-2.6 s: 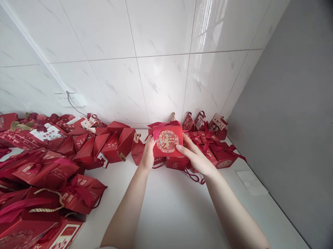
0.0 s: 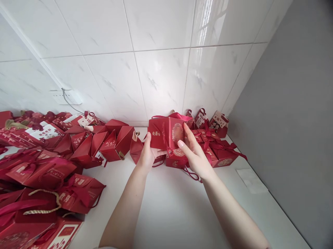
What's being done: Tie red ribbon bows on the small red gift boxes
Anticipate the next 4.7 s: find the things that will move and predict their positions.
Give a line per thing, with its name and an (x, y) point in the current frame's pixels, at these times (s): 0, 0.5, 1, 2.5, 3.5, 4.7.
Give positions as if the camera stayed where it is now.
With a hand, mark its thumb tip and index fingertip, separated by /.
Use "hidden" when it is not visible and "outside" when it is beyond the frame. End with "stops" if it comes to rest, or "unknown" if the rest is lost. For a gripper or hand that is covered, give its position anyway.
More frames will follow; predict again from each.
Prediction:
small red gift box with red cord handle: (166, 134) (161, 129) (170, 137) (163, 196) outside outside
left hand: (150, 131)/(164, 130) (152, 135)/(166, 133) (172, 157)/(156, 127) (176, 184)/(154, 166) outside outside
right hand: (180, 141)/(185, 123) (177, 142)/(175, 126) (189, 132)/(180, 128) (204, 202)/(188, 180) (198, 200)/(188, 181) (189, 189)/(185, 178)

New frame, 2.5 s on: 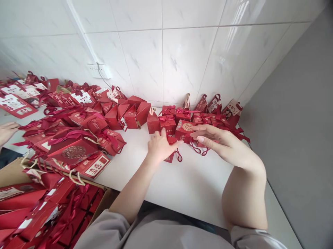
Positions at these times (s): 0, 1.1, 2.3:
small red gift box with red cord handle: (169, 149) (10, 224) (54, 199)
left hand: (180, 141)/(165, 129) (22, 228)/outside (48, 194)/(52, 195)
right hand: (199, 137)/(191, 130) (195, 147)/(190, 139) (190, 144)/(188, 141)

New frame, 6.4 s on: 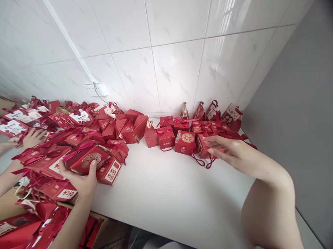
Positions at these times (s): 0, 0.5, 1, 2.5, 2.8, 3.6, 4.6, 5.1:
red gift box with ribbon bow and gold rope handle: (88, 159) (94, 153) (135, 138) (169, 160) (169, 160) (174, 163) (173, 167) (176, 168)
left hand: (97, 163)/(62, 160) (102, 155)/(82, 146) (140, 155)/(116, 117) (168, 122)/(169, 124) (168, 123)/(168, 126) (172, 156)/(170, 158) (165, 158)/(164, 162) (177, 162)/(173, 152)
right hand: (211, 149)/(205, 144) (211, 150)/(205, 144) (197, 148)/(192, 131) (166, 159)/(162, 148) (159, 169)/(154, 160) (183, 166)/(183, 168) (188, 180)/(184, 187) (188, 183)/(185, 191)

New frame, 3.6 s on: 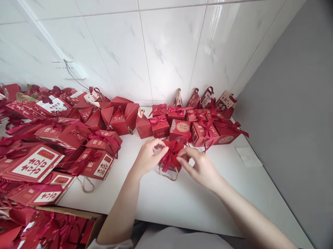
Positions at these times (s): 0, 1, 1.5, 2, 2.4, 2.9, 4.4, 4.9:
red gift box with ribbon bow and gold rope handle: (171, 156) (169, 159) (172, 160) (175, 162) (178, 164) stops
left hand: (167, 147)/(166, 149) (160, 150)/(158, 154) (172, 153)/(167, 143) (177, 163)/(171, 143) (177, 158)/(176, 154) (178, 165)/(174, 158) (171, 165)/(165, 162) (170, 159)/(173, 158)
right hand: (180, 158)/(180, 160) (185, 171)/(181, 178) (185, 174)/(181, 181) (197, 156)/(199, 163) (193, 160)/(194, 167) (184, 162)/(188, 165) (184, 163)/(189, 165) (184, 163)/(186, 165)

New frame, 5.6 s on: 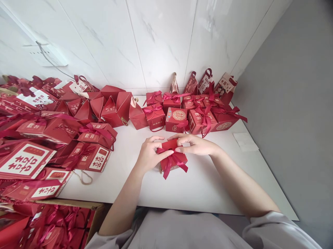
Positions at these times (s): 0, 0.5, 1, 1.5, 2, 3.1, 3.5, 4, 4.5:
left hand: (172, 151)/(163, 156) (172, 153)/(165, 155) (171, 174)/(162, 175) (165, 171)/(163, 184) (161, 172)/(155, 184) (162, 167)/(158, 176) (174, 152)/(174, 152) (174, 154)/(175, 153) (164, 145)/(159, 153)
right hand: (176, 151)/(183, 155) (177, 151)/(182, 154) (176, 148)/(184, 151) (178, 147)/(185, 151) (179, 150)/(184, 154) (181, 145)/(188, 149) (185, 151)/(187, 153) (184, 150)/(188, 152) (189, 143)/(194, 151)

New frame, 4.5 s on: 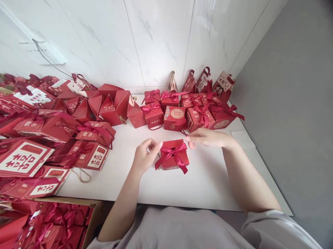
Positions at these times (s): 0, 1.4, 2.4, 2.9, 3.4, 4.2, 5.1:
red gift box with ribbon bow and gold rope handle: (173, 155) (166, 148) (160, 139) (150, 132) (151, 149) (154, 154) (154, 156)
left hand: (162, 143)/(157, 151) (151, 141)/(152, 144) (160, 151)/(152, 124) (153, 142)/(141, 117) (134, 154)/(140, 136) (144, 156)/(138, 166) (141, 161)/(138, 169)
right hand: (186, 141)/(191, 149) (176, 137)/(181, 144) (174, 148)/(170, 121) (156, 142)/(162, 119) (167, 149)/(158, 135) (162, 154)/(166, 156) (160, 147)/(165, 151)

